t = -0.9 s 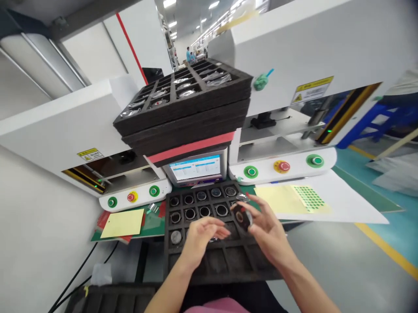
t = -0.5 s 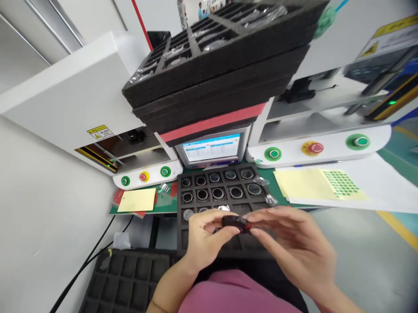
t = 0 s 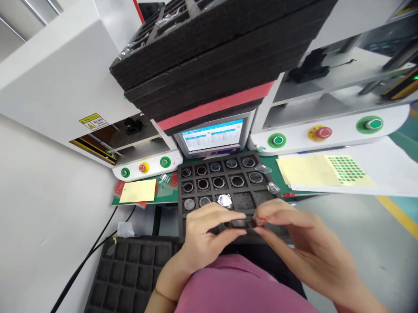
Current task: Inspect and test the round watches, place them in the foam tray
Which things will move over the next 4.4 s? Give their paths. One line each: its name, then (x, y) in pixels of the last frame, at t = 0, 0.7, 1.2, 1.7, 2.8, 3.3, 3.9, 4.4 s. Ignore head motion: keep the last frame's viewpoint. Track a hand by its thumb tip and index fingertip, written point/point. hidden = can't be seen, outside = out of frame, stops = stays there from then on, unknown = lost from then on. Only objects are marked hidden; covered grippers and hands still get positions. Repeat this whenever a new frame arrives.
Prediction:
round black watch: (242, 223) (247, 225) (260, 214) (221, 192) (231, 199) (241, 192) (242, 193) (250, 197)
clear plastic film: (273, 188) (273, 188) (273, 188) (276, 185) (243, 204) (244, 194) (244, 194) (258, 201)
small red sticker: (261, 222) (279, 231) (291, 224) hidden hidden hidden hidden hidden
left hand: (248, 232)/(249, 218) (254, 234)/(257, 218) (258, 220)/(268, 211) (225, 184)/(223, 191) (226, 187)/(238, 193) (246, 193)/(245, 186) (248, 191)/(242, 193) (257, 197)/(250, 198)
right hand: (262, 226)/(266, 225) (270, 227)/(287, 238) (285, 227)/(300, 232) (277, 182)/(288, 175) (252, 204)/(275, 194) (253, 200)/(284, 193) (280, 192)/(310, 189) (272, 198)/(294, 192)

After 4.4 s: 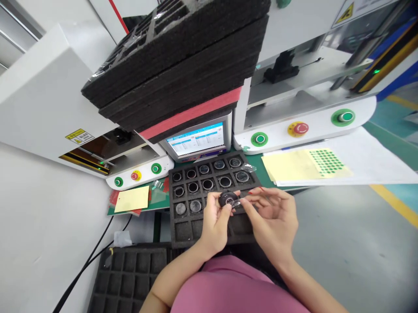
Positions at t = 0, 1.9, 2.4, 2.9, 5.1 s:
round black watch: hidden hidden hidden (133, 303) (237, 252)
clear plastic film: hidden hidden hidden (131, 305) (278, 202)
left hand: (232, 200)/(229, 200) outside outside outside/(140, 285) (231, 243)/(249, 248)

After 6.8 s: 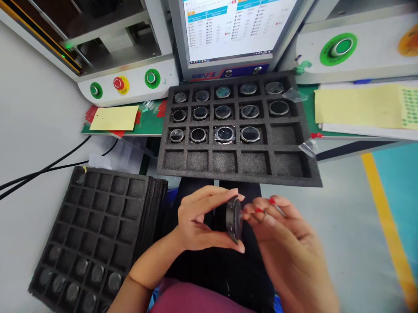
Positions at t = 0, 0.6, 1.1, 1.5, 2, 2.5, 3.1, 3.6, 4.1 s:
round black watch: (234, 219) (241, 225) (244, 225) (242, 224) (246, 224) (248, 222) (247, 223) (242, 222) (243, 229)
small red sticker: (258, 210) (256, 235) (256, 235) (254, 231) (261, 231) (259, 230) hidden hidden (246, 213)
small red sticker: (272, 201) (280, 217) (282, 217) (280, 216) (292, 217) (292, 219) (287, 219) (268, 200) (308, 201)
left hand: (248, 259)/(241, 194) (250, 254)/(254, 199) (250, 247)/(259, 202) (248, 247)/(256, 202) (253, 251)/(262, 202) (252, 246)/(261, 201) (252, 246)/(257, 204) (248, 245)/(255, 204) (227, 220)/(260, 220)
right hand: (262, 214)/(268, 202) (255, 232)/(271, 221) (256, 233)/(279, 225) (251, 229)/(275, 222) (259, 234)/(283, 224) (257, 232)/(286, 226) (255, 231)/(282, 225) (245, 229)/(263, 201) (275, 235)/(301, 206)

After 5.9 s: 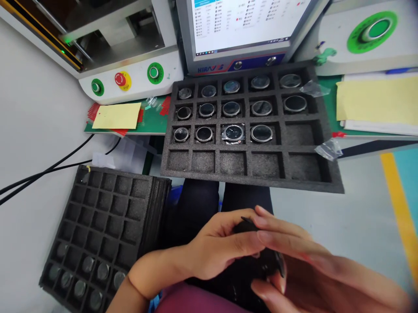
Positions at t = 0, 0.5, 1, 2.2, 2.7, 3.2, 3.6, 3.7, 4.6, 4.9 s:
round black watch: (258, 256) (241, 238) (241, 222) hidden hidden (213, 118) stops
round black watch: hidden hidden hidden (122, 294) (118, 297) (171, 253) (233, 219) (229, 209) (251, 185) (250, 206)
clear plastic film: hidden hidden hidden hidden hidden (185, 240) (232, 226) (248, 225) (321, 122) (321, 122)
small red sticker: hidden (278, 253) (279, 230) hidden hidden hidden hidden hidden hidden (277, 225)
left hand: (267, 237)/(270, 247) (247, 220)/(255, 233) (249, 200)/(251, 222) (109, 252)/(105, 260) (130, 296)/(120, 282) (160, 247)/(187, 229) (225, 216)/(237, 205) (224, 206)/(234, 197) (249, 198)/(250, 174) (250, 227)/(248, 185)
right hand: (253, 270)/(287, 260) (249, 264)/(262, 247) (237, 240)/(266, 236) unknown

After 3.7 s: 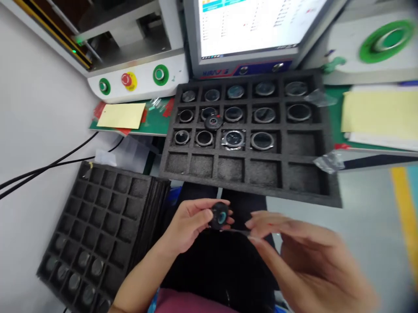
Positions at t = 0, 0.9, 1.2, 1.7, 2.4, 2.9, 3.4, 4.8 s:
round black watch: (220, 216) (243, 193) (238, 215) (236, 236) (229, 247) (245, 265) (244, 262) (229, 247)
clear plastic film: (239, 232) (323, 133) stops
small red sticker: hidden hidden (266, 236) (258, 197) (269, 239) hidden hidden (236, 233)
left hand: (216, 212)/(228, 203) (240, 206)/(245, 182) (238, 235)/(241, 194) (228, 237)/(229, 205) (247, 281)/(246, 223) (253, 292)/(258, 235) (255, 298)/(265, 237) (236, 233)/(241, 245)
right hand: (263, 231)/(287, 225) (328, 172)/(334, 180) (263, 230)/(264, 242) (239, 231)/(257, 200) (263, 242)/(265, 240) (256, 265)/(261, 281) (253, 265)/(264, 280) (241, 268)/(251, 278)

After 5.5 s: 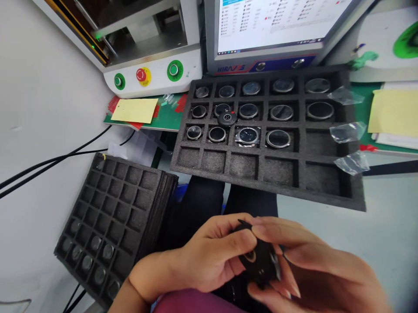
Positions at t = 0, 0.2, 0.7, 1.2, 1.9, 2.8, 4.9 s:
round black watch: (259, 256) (258, 256) (265, 259) (272, 262) (265, 209) (171, 105) hidden
left hand: (250, 230)/(263, 248) (249, 229)/(266, 241) (251, 232)/(271, 252) (256, 232)/(277, 251) (256, 174)/(287, 215) (154, 80)/(204, 102) unknown
right hand: (260, 281)/(292, 257) (263, 282)/(300, 266) (275, 286)/(309, 263) (264, 276)/(330, 260) (271, 227)/(316, 207) (169, 119)/(199, 69) unknown

